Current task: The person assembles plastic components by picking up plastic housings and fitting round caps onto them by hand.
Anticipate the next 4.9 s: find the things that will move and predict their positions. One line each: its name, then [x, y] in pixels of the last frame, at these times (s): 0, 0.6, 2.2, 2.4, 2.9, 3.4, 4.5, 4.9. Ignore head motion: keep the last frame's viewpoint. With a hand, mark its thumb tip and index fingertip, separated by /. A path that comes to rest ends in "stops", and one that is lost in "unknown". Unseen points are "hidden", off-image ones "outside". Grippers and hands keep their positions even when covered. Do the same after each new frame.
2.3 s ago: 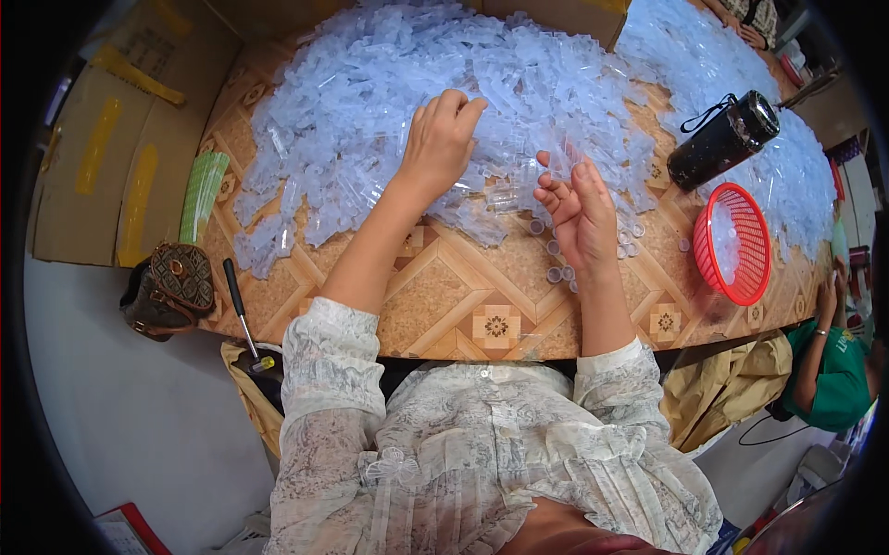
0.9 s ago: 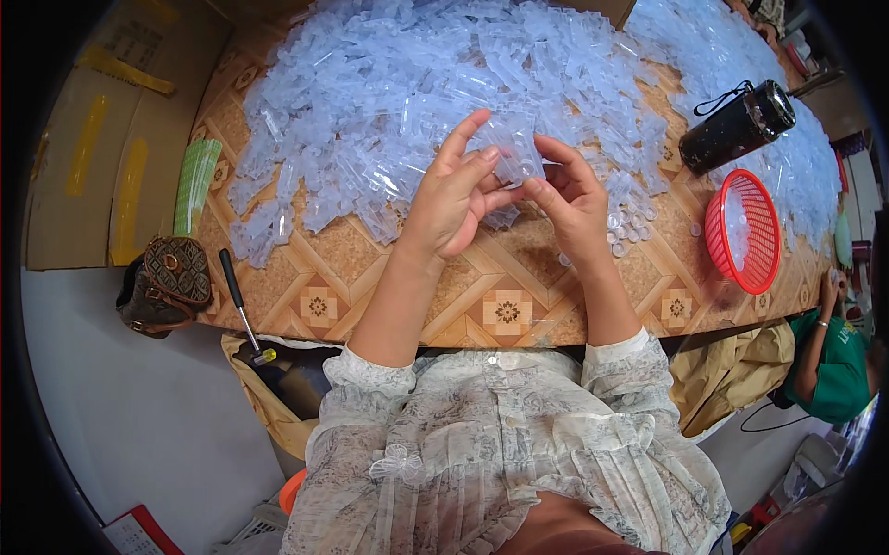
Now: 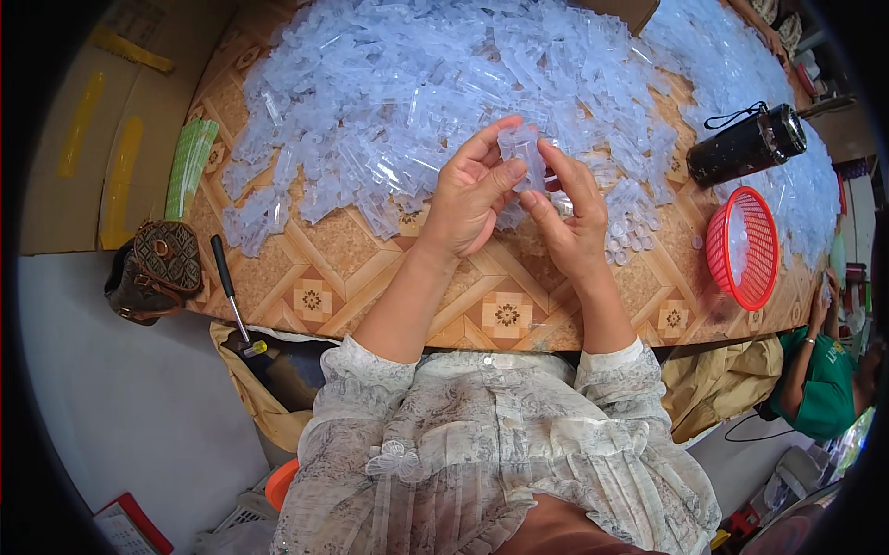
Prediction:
stack of translucent plastic housings: [521, 155] [518, 158] [508, 169] [512, 180] [517, 187] [533, 239] [529, 263] [525, 267]
small round clear cap: hidden hidden [554, 213] [553, 213] [536, 235] [517, 259] hidden hidden
left hand: [522, 163]/[517, 119] [526, 174]/[517, 122] [499, 151]/[508, 137] [510, 160]/[520, 149] [526, 181]/[528, 156] [524, 248]/[526, 208] [503, 259]/[521, 228] [505, 260]/[511, 247]
right hand: [525, 196]/[541, 147] [522, 200]/[534, 151] [595, 217]/[601, 198] [565, 225]/[569, 215] [531, 263]/[535, 257] [546, 246]/[548, 203] [534, 265]/[539, 236] [522, 263]/[534, 245]

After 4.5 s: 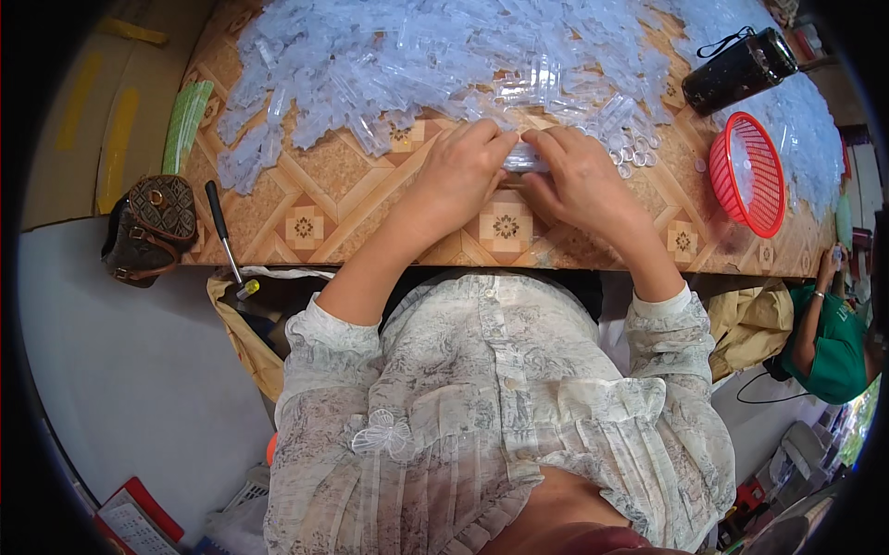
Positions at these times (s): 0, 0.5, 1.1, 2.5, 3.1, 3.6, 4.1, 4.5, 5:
stack of translucent plastic housings: [522, 157] [519, 164] [426, 166] [414, 172] stops
stack of translucent plastic housings: hidden hidden hidden [517, 108] [506, 64] [499, 67] [549, 63] [548, 70] [539, 62]
left hand: [497, 172]/[514, 138] [500, 170]/[505, 157] [420, 193]/[411, 147] [455, 76]/[456, 47] [494, 58]/[483, 45] [500, 68]/[482, 34] [452, 10]/outside [472, 20]/[468, 1] [485, 24]/[487, 22]
right hand: [530, 174]/[533, 144] [518, 176]/[529, 156] [523, 146]/[527, 118] [516, 128]/[532, 105] [520, 85]/[525, 58] [505, 97]/[522, 61] [546, 76]/[568, 48] stops

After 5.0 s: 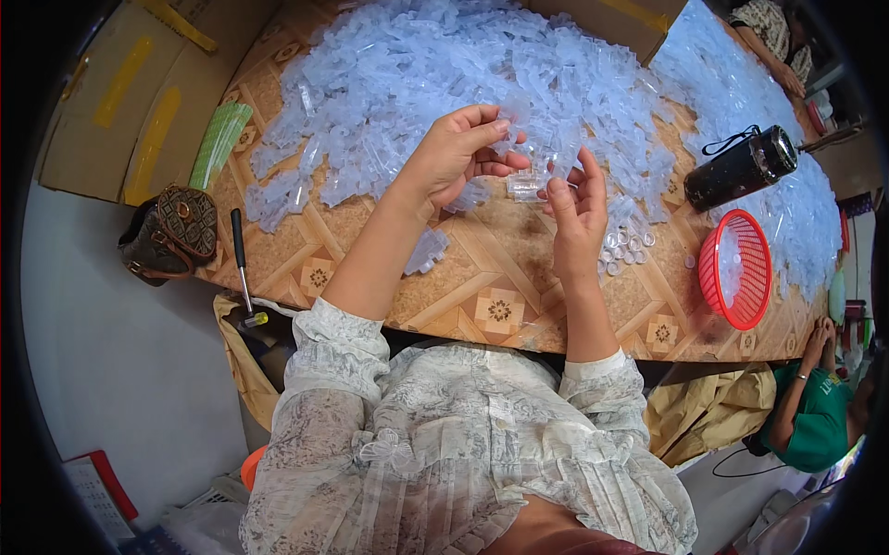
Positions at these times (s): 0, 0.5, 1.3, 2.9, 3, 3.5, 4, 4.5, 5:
stack of translucent plastic housings: [551, 161] [550, 173] [524, 174] [517, 178] [517, 186] [505, 197] [493, 197] [503, 227] [498, 224]
left hand: [509, 122]/[511, 118] [524, 159]/[526, 153] [511, 147]/[517, 149] [516, 189]/[521, 167] [511, 188]/[516, 167] [491, 180]/[502, 172] [493, 193]/[502, 181] [499, 234]/[505, 196] [486, 229]/[498, 194]
right hand: [551, 181]/[578, 150] [552, 183]/[581, 147] [532, 195]/[549, 155] [511, 208]/[522, 173] [505, 213]/[521, 175] [582, 241]/[583, 228] [526, 245]/[532, 241] [526, 234]/[526, 183] [517, 230]/[518, 198]

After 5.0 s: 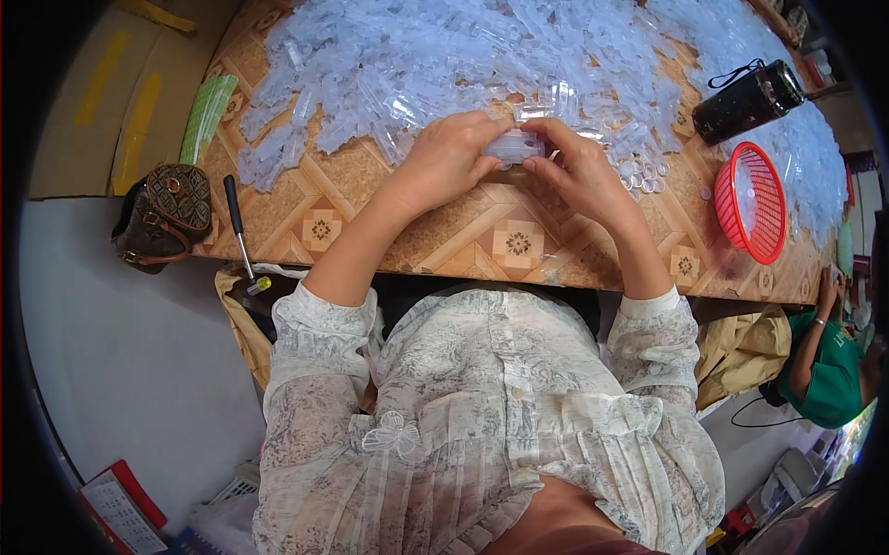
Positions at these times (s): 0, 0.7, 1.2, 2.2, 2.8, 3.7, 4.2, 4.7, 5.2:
stack of translucent plastic housings: [514, 146] [520, 160] [518, 157] [417, 187] stops
stack of translucent plastic housings: hidden hidden hidden hidden [569, 101] [540, 113] [545, 109] [585, 97] [583, 95]
left hand: [497, 161]/[507, 124] [498, 165]/[504, 155] [494, 171]/[509, 141] [443, 108]/[453, 76] [491, 97]/[480, 56] [534, 122]/[526, 80] [541, 130]/[531, 83] [422, 14]/outside [494, 38]/[501, 19]
right hand: [531, 160]/[529, 127] [527, 177]/[524, 142] [525, 172]/[528, 146] [491, 168]/[499, 132] [562, 118]/[593, 97] [552, 142]/[561, 92] [549, 142]/[556, 94] [589, 106]/[596, 80] [585, 104]/[594, 79]

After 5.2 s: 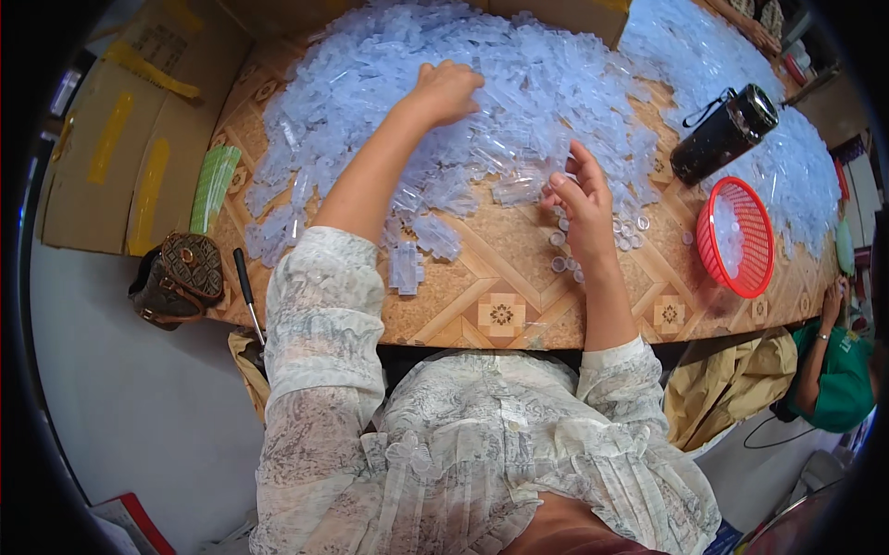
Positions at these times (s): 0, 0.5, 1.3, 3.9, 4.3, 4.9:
stack of translucent plastic housings: [554, 164] [545, 161] [583, 161] hidden hidden [682, 146]
left hand: [472, 110]/[477, 89] [458, 101]/[472, 93] [494, 105]/[495, 99] outside/[497, 551] unknown
right hand: [555, 175]/[565, 144] [538, 179]/[555, 144] [591, 171]/[584, 141] unknown

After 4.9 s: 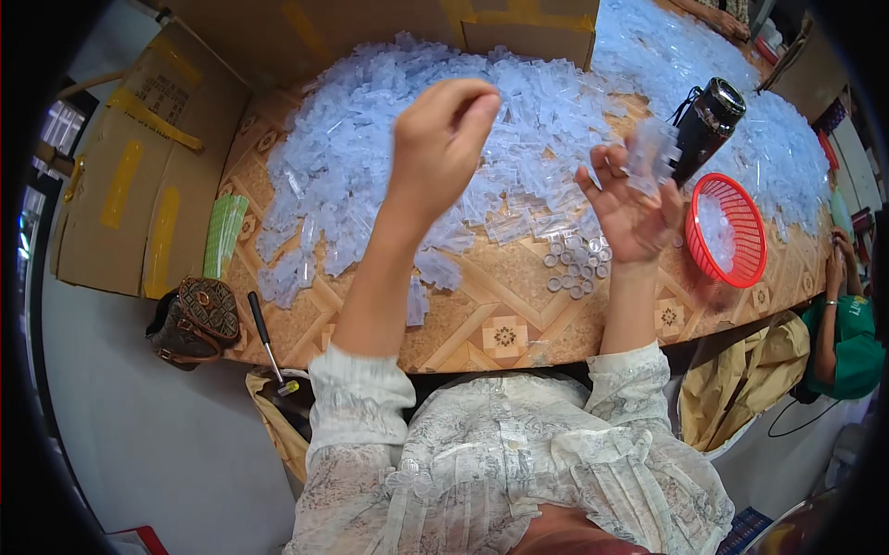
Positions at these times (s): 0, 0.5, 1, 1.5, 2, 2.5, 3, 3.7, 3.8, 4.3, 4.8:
stack of translucent plastic housings: [650, 153] [576, 154] [509, 169] [541, 165] [533, 165] [516, 171] [491, 167] [497, 186] [492, 189] [490, 195] [489, 195]
left hand: [484, 115]/[492, 102] [476, 149]/[480, 124] [495, 188]/[496, 148] [474, 112]/[474, 93] [460, 152]/[463, 140] [482, 201]/[485, 188] [450, 148]/[470, 144] [471, 177]/[485, 165] [472, 183]/[484, 167] [473, 193]/[478, 168] [476, 198]/[480, 168]
right hand: [677, 189]/[626, 133] [592, 160]/[571, 141] [525, 185]/[532, 155] [540, 175]/[549, 151] [537, 178]/[542, 153] [526, 183]/[538, 151] [511, 199]/[512, 165] [509, 204]/[510, 162] [504, 214]/[504, 169] [500, 226]/[497, 178] [500, 227]/[498, 179]

